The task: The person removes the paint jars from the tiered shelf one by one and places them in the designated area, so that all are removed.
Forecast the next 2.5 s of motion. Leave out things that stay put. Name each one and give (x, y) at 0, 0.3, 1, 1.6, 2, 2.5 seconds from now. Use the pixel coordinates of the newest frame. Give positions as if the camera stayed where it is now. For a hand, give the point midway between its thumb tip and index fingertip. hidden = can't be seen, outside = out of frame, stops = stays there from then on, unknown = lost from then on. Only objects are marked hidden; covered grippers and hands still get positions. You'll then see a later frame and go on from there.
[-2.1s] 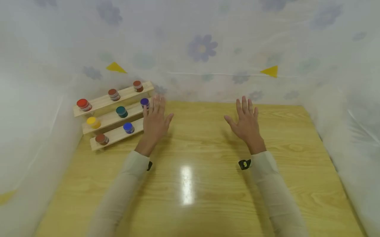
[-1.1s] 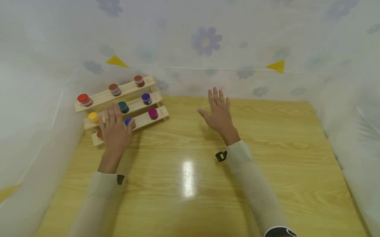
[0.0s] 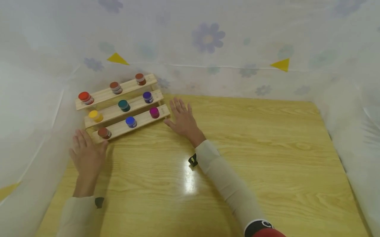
left hand: (96, 135) (101, 137) (106, 142) (109, 142) unknown
right hand: (169, 110) (164, 114) (162, 119) unknown

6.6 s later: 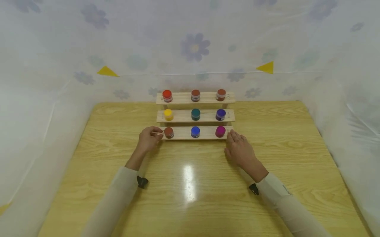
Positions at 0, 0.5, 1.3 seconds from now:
right hand: (229, 142) (229, 137) (232, 91)

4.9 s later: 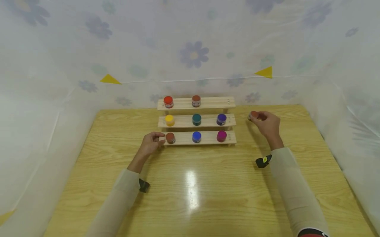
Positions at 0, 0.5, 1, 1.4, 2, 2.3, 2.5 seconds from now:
brown paint jar: (252, 116) (251, 123) stops
right hand: (256, 115) (254, 122) (254, 123) (256, 121) (255, 105) (249, 97) (243, 94)

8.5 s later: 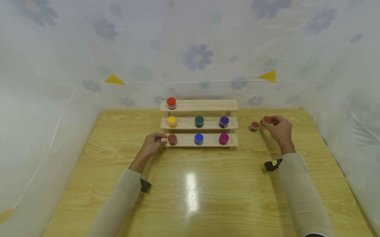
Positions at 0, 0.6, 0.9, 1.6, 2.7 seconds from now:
right hand: (269, 120) (266, 125) (266, 125) (267, 123) (256, 100)

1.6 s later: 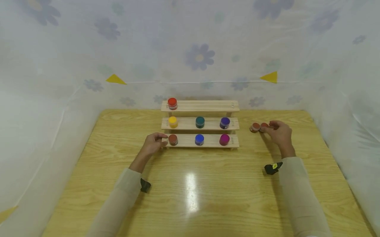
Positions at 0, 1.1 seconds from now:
right hand: (268, 124) (258, 101)

